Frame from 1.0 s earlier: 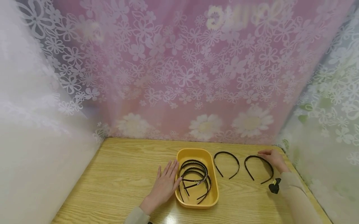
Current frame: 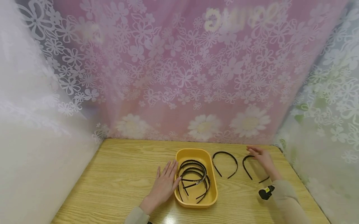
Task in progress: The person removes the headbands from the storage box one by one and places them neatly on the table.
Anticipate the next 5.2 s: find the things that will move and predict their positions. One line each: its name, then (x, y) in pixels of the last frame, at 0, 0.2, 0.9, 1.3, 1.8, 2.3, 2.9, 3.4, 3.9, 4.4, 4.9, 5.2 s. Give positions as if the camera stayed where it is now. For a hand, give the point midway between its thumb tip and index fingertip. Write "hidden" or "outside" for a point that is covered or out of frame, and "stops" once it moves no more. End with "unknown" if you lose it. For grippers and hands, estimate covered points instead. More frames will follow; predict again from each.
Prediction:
right hand: (252, 147) (249, 146) (235, 144) (227, 142) (219, 144) (211, 147) (202, 151) (201, 158) (201, 163) (201, 167) stops

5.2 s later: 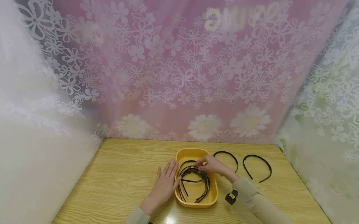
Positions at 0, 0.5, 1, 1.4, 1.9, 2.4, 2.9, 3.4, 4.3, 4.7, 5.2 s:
black toothed headband: (194, 182) (193, 183) (193, 181) (195, 170) (199, 165) (206, 164) (219, 164) (232, 167) (235, 182) (235, 190) (235, 195)
right hand: (200, 166) (200, 169) (202, 165) (206, 155) (211, 151) (217, 150) (230, 151) (243, 154) (243, 166) (241, 173) (241, 178)

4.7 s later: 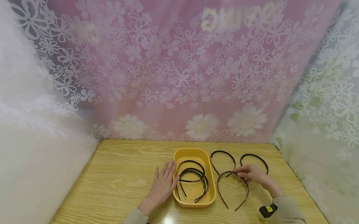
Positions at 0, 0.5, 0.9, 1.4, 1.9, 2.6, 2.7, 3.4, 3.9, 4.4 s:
right hand: (239, 172) (238, 177) (238, 179) (237, 167) (230, 156) (215, 151) (212, 152) (200, 154) (198, 159) (197, 161)

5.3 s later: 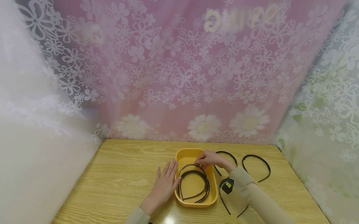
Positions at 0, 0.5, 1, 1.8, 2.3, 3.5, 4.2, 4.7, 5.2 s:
black toothed headband: (192, 181) (193, 183) (193, 185) (192, 183) (194, 177) (222, 166) (249, 172) (261, 179) (268, 187)
right hand: (199, 163) (201, 167) (201, 168) (200, 166) (202, 161) (231, 149) (255, 155) (265, 162) (272, 169)

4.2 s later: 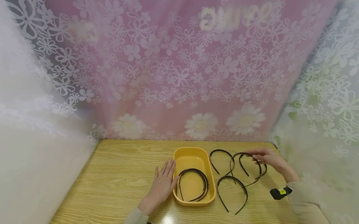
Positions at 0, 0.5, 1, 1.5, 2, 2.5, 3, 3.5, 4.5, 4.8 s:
black toothed headband: (246, 169) (257, 176) (265, 184) (268, 195) stops
right hand: (252, 153) (262, 159) (268, 166) (271, 177) (270, 177) (267, 179) (268, 175) (257, 163) (229, 161) (221, 162)

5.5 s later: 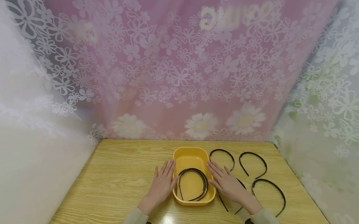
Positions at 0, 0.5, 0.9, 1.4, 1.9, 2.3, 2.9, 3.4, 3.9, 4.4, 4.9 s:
black toothed headband: (192, 184) (192, 184) (192, 184) (192, 184) (192, 184) (193, 184) (193, 183) (193, 184) (193, 181) (191, 174) (188, 170)

